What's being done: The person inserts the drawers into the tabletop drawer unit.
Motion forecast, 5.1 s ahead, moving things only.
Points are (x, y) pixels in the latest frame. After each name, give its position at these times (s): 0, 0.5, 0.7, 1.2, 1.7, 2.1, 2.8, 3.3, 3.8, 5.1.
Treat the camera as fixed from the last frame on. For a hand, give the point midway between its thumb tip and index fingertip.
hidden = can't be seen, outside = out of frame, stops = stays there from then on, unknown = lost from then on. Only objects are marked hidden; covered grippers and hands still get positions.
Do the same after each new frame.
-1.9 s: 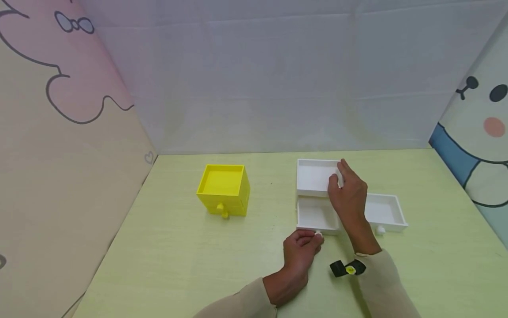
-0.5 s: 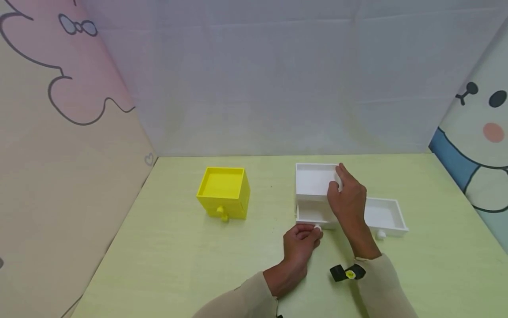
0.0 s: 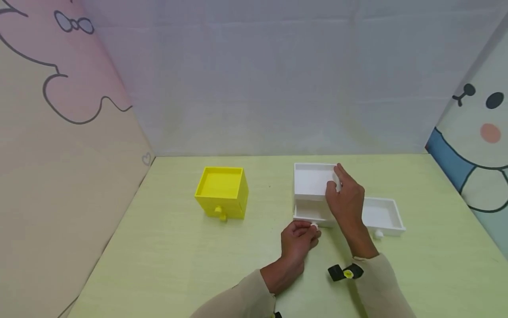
left hand: (314, 228) (313, 227) (313, 227) (313, 226) (312, 226) (311, 225) (312, 221) (312, 217) (311, 217) (347, 237)

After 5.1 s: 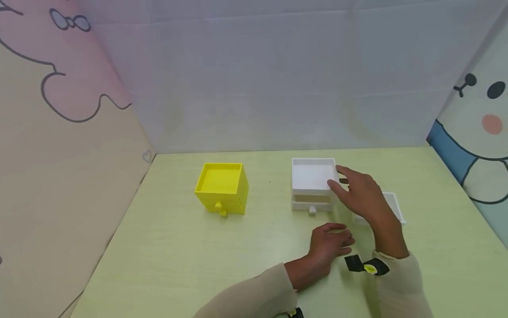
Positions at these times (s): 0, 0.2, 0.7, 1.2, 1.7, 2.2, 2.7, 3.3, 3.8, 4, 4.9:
white drawer with knob: (390, 207) (390, 207) (390, 207) (390, 207) (388, 201) (361, 213) (360, 213) (358, 212) (357, 213) (356, 214) (356, 222)
left hand: (347, 230) (351, 231) (363, 232) (370, 231) (372, 229) (372, 226) (376, 228) (376, 228) (373, 232) (370, 236) (361, 251)

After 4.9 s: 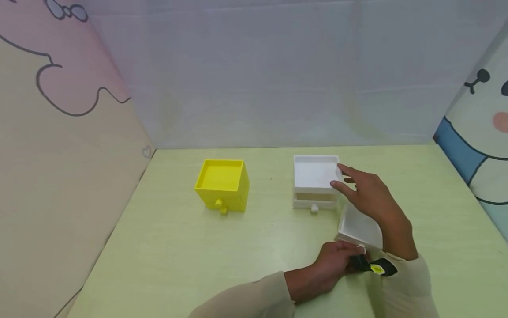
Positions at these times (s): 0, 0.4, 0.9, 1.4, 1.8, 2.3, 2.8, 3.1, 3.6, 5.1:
white drawer with knob: (362, 226) (359, 229) (357, 231) (352, 229) (343, 222) (342, 223) (333, 214) (327, 214) (316, 208) (317, 204)
left hand: (363, 251) (358, 255) (353, 255) (349, 253) (344, 247) (343, 247) (336, 240) (330, 237) (319, 231) (319, 222)

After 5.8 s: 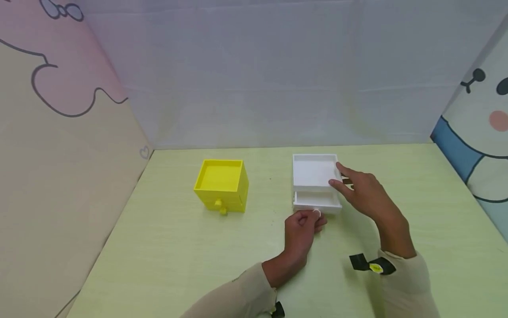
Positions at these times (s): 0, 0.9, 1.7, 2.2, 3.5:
left hand: (319, 214) (318, 204) (317, 200) (317, 200) (318, 209)

